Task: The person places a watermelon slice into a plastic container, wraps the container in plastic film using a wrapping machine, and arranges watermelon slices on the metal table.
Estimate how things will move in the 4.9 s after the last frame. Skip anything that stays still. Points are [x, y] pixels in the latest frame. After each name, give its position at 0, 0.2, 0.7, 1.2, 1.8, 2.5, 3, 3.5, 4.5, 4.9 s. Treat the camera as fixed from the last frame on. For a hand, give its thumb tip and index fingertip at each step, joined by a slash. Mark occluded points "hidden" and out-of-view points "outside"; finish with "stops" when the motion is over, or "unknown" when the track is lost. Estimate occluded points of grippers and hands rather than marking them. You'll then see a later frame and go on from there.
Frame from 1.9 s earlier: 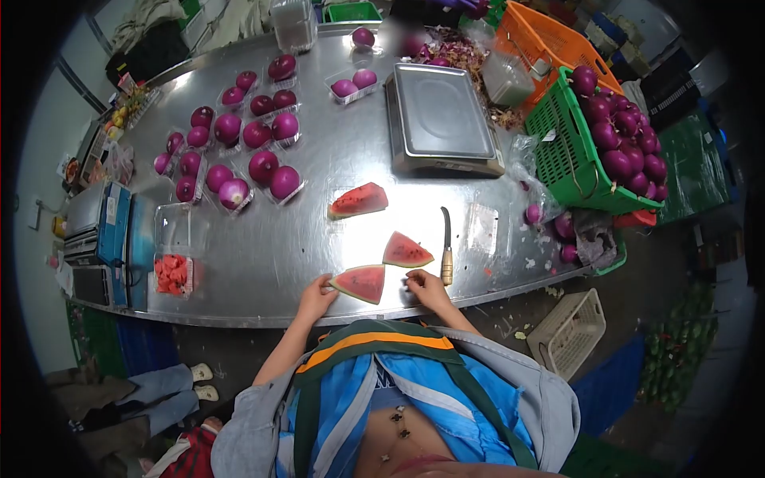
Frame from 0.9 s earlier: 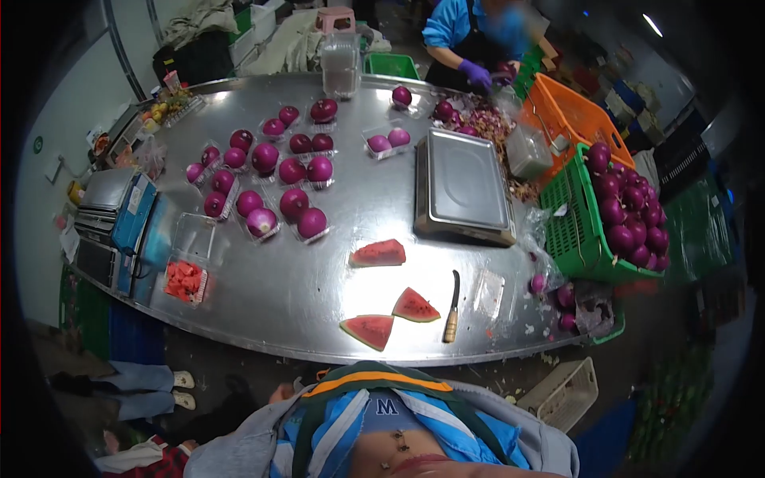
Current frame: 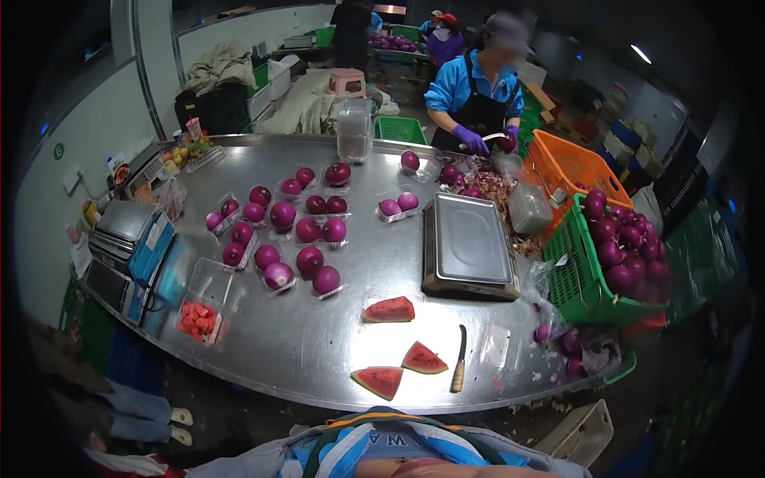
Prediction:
empty clear plastic tray: [495, 345] [495, 345] [495, 345] [495, 345] [495, 345] [575, 374] [616, 434] [599, 412] [573, 408] [499, 423]
left hand: [323, 418]/[322, 412] [322, 420]/[321, 413] [317, 428]/[317, 421] [315, 435]/[315, 428] [291, 390]/[294, 380] [426, 395]/[428, 390] [490, 389]/[491, 385] [521, 397]/[524, 393] [581, 410]/[564, 396] [516, 426]/[504, 414]

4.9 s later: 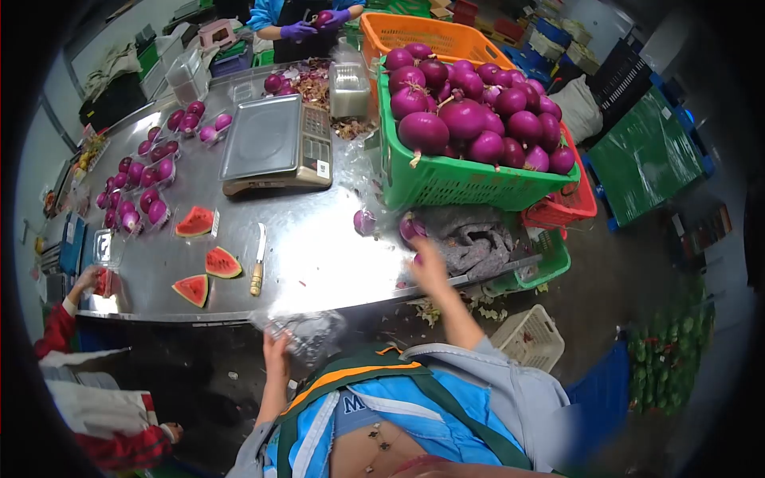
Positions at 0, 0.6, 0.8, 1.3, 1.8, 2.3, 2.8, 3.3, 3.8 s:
watermelon wedge in clear tray: [196, 221] [196, 221] [196, 221] [196, 221] [196, 221] [196, 221] [196, 221] [193, 224] [135, 271]
empty clear plastic tray: [304, 335] [287, 317] [290, 321] [281, 338] [232, 327] [188, 314] [171, 329] [127, 314] [113, 321]
large peeled red onion: [412, 228] [408, 225] [414, 225] [398, 226] [277, 147] [271, 141] stops
left hand: [286, 336]/[277, 320] [273, 329]/[261, 319] [279, 334]/[262, 326] [273, 354]/[257, 349] [223, 344]/[210, 337] [180, 329]/[170, 320] [163, 346]/[162, 340] [123, 331]/[124, 328] [109, 334]/[110, 330]
right hand: [409, 270]/[416, 250] [403, 241]/[412, 208] [413, 237]/[420, 207] [404, 235]/[410, 200] [274, 136]/[284, 129] [270, 141]/[285, 132] [256, 269]/[264, 247] [210, 227]/[217, 212] [151, 268]/[153, 254]

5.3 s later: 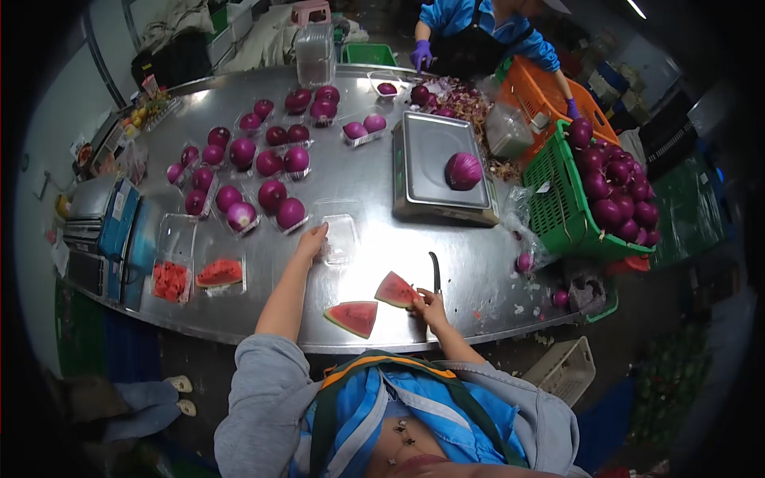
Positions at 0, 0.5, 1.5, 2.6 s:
triangular watermelon slice: [355, 317] [355, 317] [277, 299] [333, 300]
seeded triangular watermelon slice: [396, 290] [369, 275] [295, 257] [295, 257]
empty clear plastic tray: [338, 240] [353, 207] stops
curved knife with wooden handle: [436, 283] [436, 283] [437, 289] [368, 278]
left hand: [327, 225]/[322, 230] [330, 306]/[323, 290] [257, 308]/[253, 299] [391, 289]/[386, 284]
right hand: [414, 300]/[417, 290] [390, 277]/[387, 271] [432, 289]/[444, 273] [586, 277]/[607, 280]

